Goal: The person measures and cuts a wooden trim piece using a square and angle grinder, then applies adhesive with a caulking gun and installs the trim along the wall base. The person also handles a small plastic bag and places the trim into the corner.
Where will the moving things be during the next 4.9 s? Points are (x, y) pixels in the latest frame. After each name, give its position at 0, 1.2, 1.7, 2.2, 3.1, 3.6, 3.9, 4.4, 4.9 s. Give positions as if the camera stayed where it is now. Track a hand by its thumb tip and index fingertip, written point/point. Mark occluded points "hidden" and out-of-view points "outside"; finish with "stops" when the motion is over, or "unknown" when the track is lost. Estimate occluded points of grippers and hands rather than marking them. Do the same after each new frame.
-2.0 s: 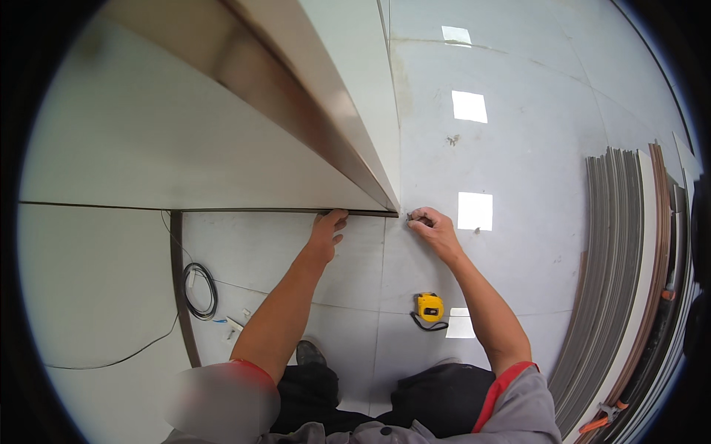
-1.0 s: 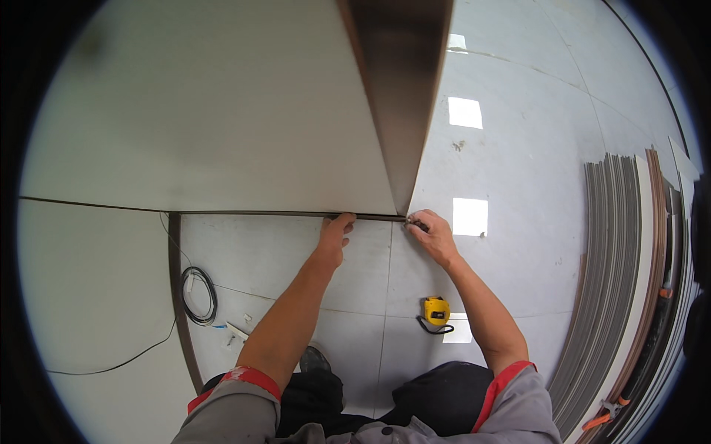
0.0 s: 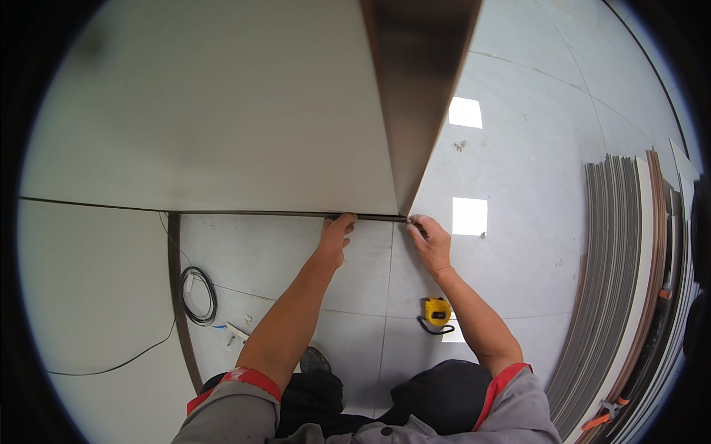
small dark marking tool: (419, 228) (420, 223) (419, 224) (429, 227) (421, 236) (433, 255) (442, 262) (446, 261) hidden
left hand: (353, 215)/(349, 217) (356, 213)/(350, 215) (360, 216)/(352, 216) (364, 215)/(354, 215) (362, 215)/(354, 214) (366, 217)/(360, 216) (387, 219)/(386, 221) (378, 218)/(373, 216) (260, 205)/(258, 205)
right hand: (411, 226)/(414, 218) (413, 222)/(416, 220) (410, 221)/(414, 219) (421, 227)/(423, 222) (415, 240)/(420, 235) (426, 258)/(428, 249) (434, 266)/(434, 258) (441, 266)/(440, 255) (488, 302)/(489, 294)

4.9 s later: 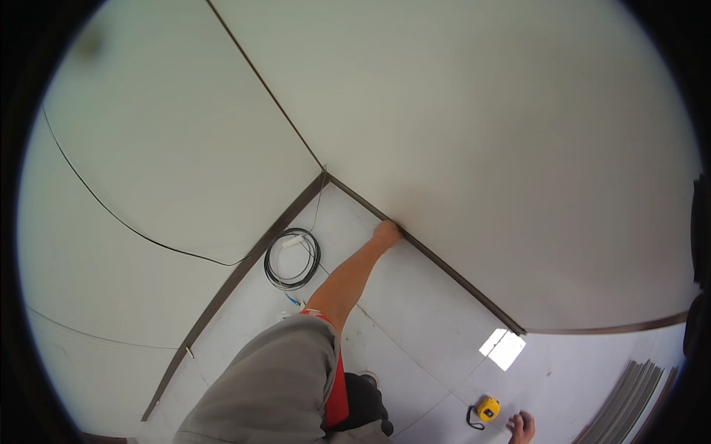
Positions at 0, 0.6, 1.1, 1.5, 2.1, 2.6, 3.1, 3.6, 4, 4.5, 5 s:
yellow tape measure: (488, 408) (488, 408) (486, 424) (461, 441) (461, 440) outside hidden hidden hidden hidden hidden
dark brown baseboard trim strip: (422, 249) (387, 221) stops
left hand: (396, 231)/(393, 228) (393, 354)/(397, 350) (398, 427)/(417, 410) (386, 435)/(403, 413) outside outside outside unknown
right hand: (517, 419)/(519, 413) (474, 427)/(492, 410) (474, 430)/(495, 414) (441, 442)/(454, 436) (443, 439)/(454, 432) outside unknown

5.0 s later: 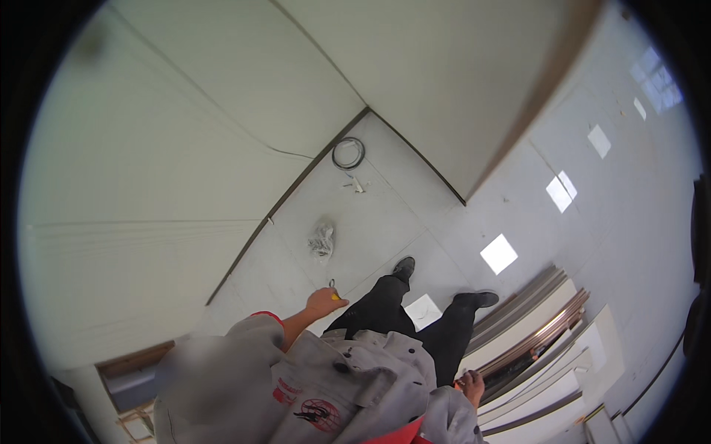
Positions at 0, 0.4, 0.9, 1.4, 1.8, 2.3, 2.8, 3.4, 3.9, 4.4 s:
yellow tape measure: (336, 297) (291, 309) (344, 288) hidden hidden hidden hidden hidden (344, 258) hidden
clear plastic bag of small parts: (322, 240) (322, 240) (322, 240) (322, 240) (322, 240) (322, 240) (322, 240) (323, 244) (336, 240) (354, 234)
small metal clip: (347, 184) (347, 184) (347, 184) (347, 184) (354, 186) (311, 244) hidden hidden hidden hidden
left hand: (347, 304)/(333, 303) (302, 307)/(297, 312) (347, 287)/(345, 287) (349, 239)/(347, 242) (347, 236)/(345, 239) (353, 237)/(354, 238) (353, 239)/(353, 239) (353, 240)/(354, 242) (343, 251)/(343, 256) (355, 254)/(352, 255)
right hand: (467, 374)/(465, 374) (443, 340)/(446, 336) (385, 228)/(391, 225) (369, 196)/(368, 191) (365, 189)/(365, 185) (318, 249)/(322, 246) (323, 242)/(325, 235) (329, 237)/(328, 234) (345, 230)/(346, 228) (363, 226)/(365, 227)

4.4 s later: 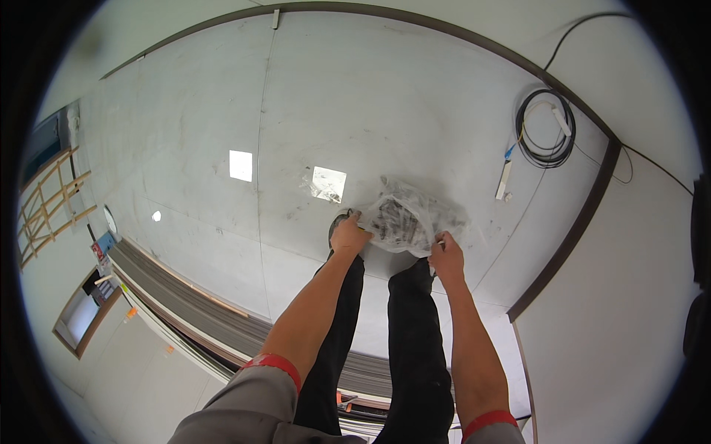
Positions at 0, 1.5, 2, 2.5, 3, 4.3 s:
yellow tape measure: hidden outside outside hidden hidden (523, 436)
clear plastic bag of small parts: (404, 220) outside (512, 443) (557, 404) (585, 373) (585, 373)
left hand: (370, 235)/(359, 219) outside outside (554, 412)/(554, 408) (565, 397)/(565, 394) (534, 433)/(523, 431)
right hand: (434, 244)/(433, 241) outside outside (553, 414)/(553, 412) (564, 395)/(564, 391) (545, 431)/(543, 427)

